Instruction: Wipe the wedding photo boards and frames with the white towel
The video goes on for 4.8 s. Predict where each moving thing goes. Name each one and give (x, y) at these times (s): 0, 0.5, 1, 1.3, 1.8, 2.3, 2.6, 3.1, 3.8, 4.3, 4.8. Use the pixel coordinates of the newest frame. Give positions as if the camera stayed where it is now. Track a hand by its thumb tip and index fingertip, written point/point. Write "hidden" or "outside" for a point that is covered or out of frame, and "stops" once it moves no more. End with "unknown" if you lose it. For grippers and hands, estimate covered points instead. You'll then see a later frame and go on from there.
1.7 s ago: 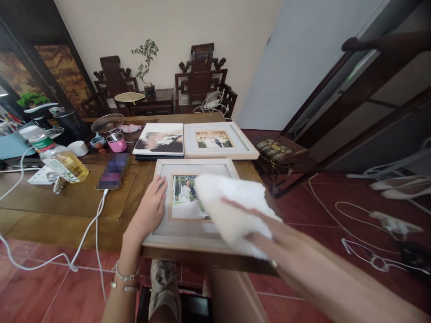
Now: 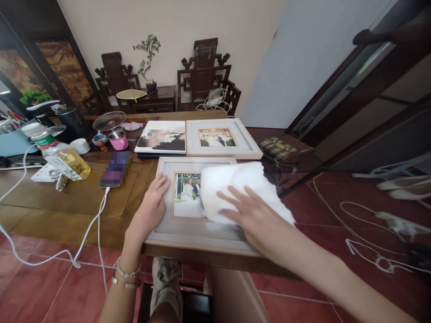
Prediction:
white towel: (241, 193) (239, 186) (235, 182) (251, 253) (231, 157) (245, 223) (238, 223) (232, 165) (237, 198) (232, 190) (229, 214)
right hand: (245, 223)/(217, 214) (241, 213)/(217, 204) (236, 208)/(212, 198) (254, 285)/(220, 280) (237, 179)/(214, 169) (246, 255)/(217, 248) (231, 248)/(220, 251) (239, 184)/(214, 181) (235, 222)/(212, 217) (231, 215)/(206, 208) (225, 242)/(199, 235)

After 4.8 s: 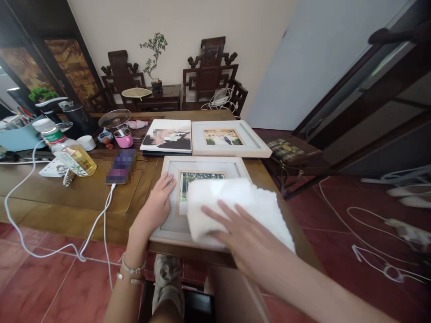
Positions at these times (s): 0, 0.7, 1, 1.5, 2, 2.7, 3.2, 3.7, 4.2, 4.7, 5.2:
white towel: (236, 214) (241, 224) (233, 229) (223, 170) (228, 244) (219, 186) (218, 213) (206, 169) (227, 224) (245, 175) (196, 160)
left hand: (165, 195)/(179, 182) (165, 195)/(178, 181) (165, 195)/(178, 181) (166, 194)/(179, 181) (166, 194)/(178, 181) (167, 194)/(178, 179) (166, 193)/(178, 179) (171, 187)/(171, 170) (174, 190)/(176, 176) (169, 192)/(177, 180) (167, 193)/(181, 182)
right hand: (231, 242)/(204, 234) (230, 262)/(205, 250) (222, 264)/(200, 252) (219, 192)/(195, 185) (215, 284)/(195, 270) (216, 212)/(190, 206) (218, 247)/(187, 237) (196, 190)/(179, 184) (211, 255)/(192, 245) (261, 198)/(227, 192) (198, 175)/(176, 172)

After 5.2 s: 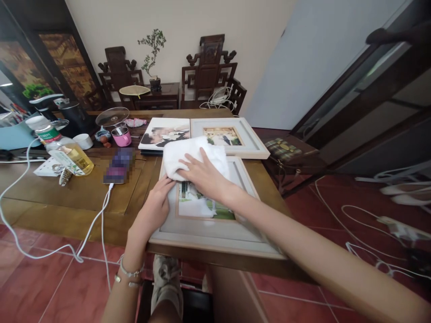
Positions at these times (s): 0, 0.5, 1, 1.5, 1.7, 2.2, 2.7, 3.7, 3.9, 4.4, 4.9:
white towel: (195, 159) (264, 153) (254, 183) (255, 193) (243, 153) (265, 226) (240, 163) (241, 174) (230, 156) (256, 242) (237, 172)
right hand: (197, 174)/(175, 171) (263, 163)/(239, 160) (257, 206)/(232, 197) (261, 223)/(233, 204) (249, 179)/(229, 165) (271, 258)/(235, 243) (254, 188)/(227, 176) (246, 198)/(223, 185) (235, 178)/(214, 166) (264, 278)/(223, 261) (242, 195)/(217, 181)

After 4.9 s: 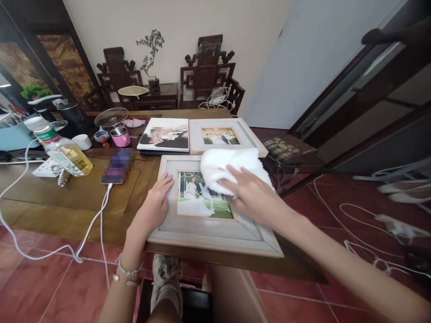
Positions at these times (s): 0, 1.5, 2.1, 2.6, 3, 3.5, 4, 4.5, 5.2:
white towel: (234, 171) (229, 160) (223, 223) (218, 160) (224, 229) (216, 173) (214, 194) (211, 201) (213, 201)
right hand: (240, 194)/(214, 181) (234, 180)/(210, 171) (236, 253)/(194, 244) (226, 179)/(196, 171) (229, 265)/(192, 251) (221, 190)/(194, 187) (213, 224)/(186, 213) (223, 227)/(187, 224) (211, 233)/(185, 222)

